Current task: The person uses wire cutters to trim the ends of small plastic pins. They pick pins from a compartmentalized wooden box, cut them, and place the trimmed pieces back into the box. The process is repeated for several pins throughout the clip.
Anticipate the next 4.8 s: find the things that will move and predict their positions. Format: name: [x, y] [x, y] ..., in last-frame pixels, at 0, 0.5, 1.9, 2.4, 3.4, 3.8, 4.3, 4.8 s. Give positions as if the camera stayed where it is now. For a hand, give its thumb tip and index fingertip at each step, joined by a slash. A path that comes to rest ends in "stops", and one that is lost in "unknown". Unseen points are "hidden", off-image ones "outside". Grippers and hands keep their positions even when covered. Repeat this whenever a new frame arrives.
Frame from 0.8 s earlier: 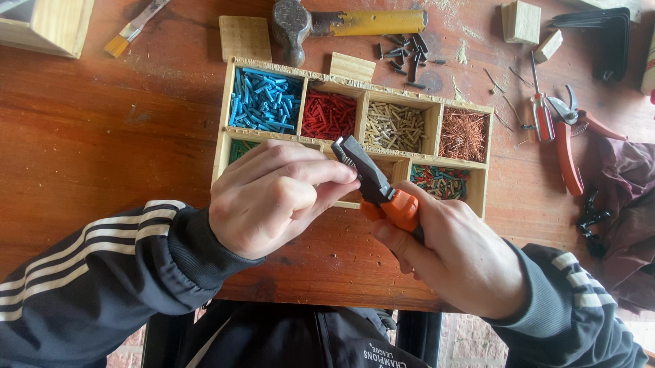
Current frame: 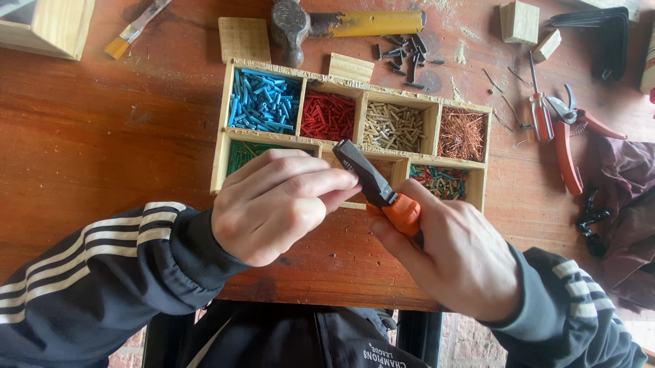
orange-handled pliers: [386, 196] [390, 198] [385, 201] [390, 200] [397, 205] [390, 224] [379, 252] [396, 225]
small blue plastic pin: hidden hidden hidden hidden [344, 184] [328, 158] [326, 170] [325, 164]
left hand: [352, 189]/[316, 210] [350, 187]/[351, 176] [348, 211]/[349, 195] [347, 194]/[348, 186] [340, 183]/[345, 177] [324, 162]/[326, 164] [319, 175]/[327, 177] [315, 165]/[325, 172]
right hand: [377, 227]/[394, 208] [379, 225]/[388, 216] [368, 230]/[402, 239] [371, 229]/[387, 236] [384, 235]/[372, 228] [377, 257]/[379, 239] [374, 290]/[364, 267] [395, 262]/[380, 252]

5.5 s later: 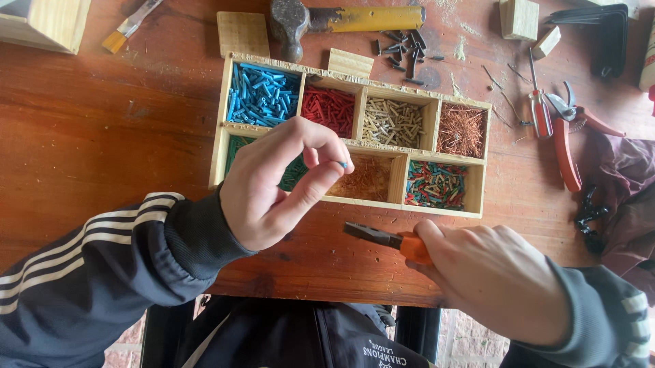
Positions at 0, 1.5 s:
orange-handled pliers: [399, 242] [444, 238]
small blue plastic pin: [344, 165] [306, 94]
left hand: [334, 164]/[339, 166] [295, 87]/[289, 95]
right hand: [423, 263]/[440, 253] [462, 267]/[459, 241]

